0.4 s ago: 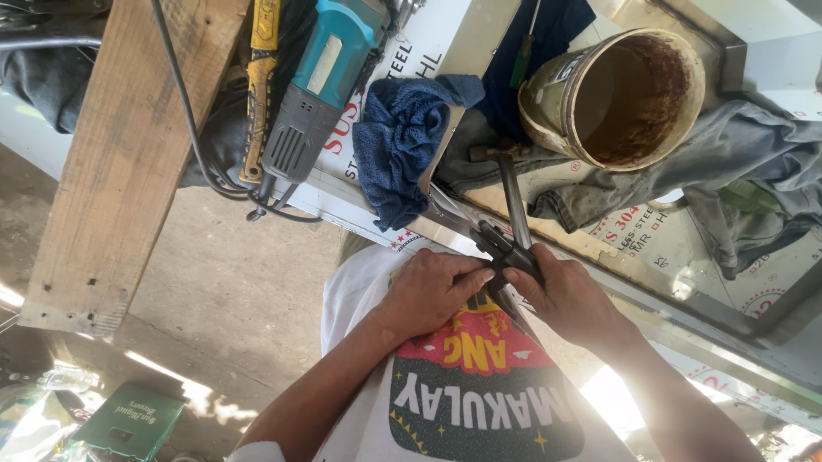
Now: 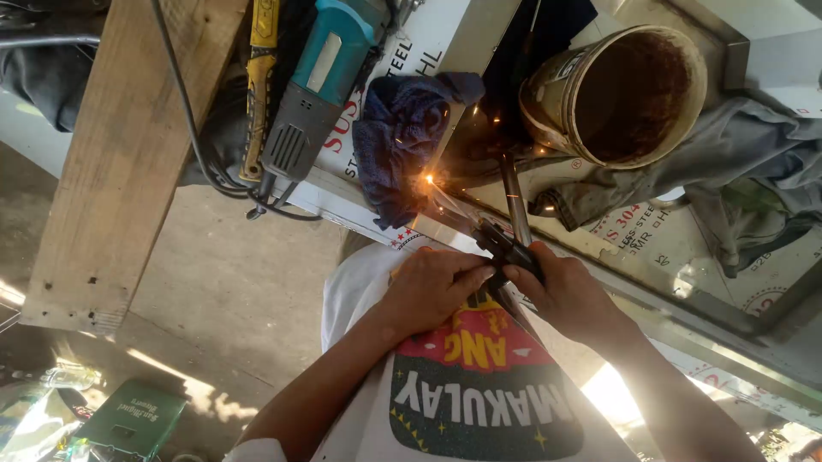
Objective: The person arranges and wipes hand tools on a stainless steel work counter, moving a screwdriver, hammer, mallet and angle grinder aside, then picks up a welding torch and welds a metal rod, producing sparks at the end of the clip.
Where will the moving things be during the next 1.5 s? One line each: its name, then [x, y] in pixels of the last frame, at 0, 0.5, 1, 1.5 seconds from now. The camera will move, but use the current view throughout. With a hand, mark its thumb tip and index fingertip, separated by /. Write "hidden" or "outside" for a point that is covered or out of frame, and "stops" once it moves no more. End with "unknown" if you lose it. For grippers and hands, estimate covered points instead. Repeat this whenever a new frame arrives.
right hand: [513, 273]/[524, 267] [510, 274]/[530, 273] [509, 274]/[528, 275] [507, 275]/[500, 254]

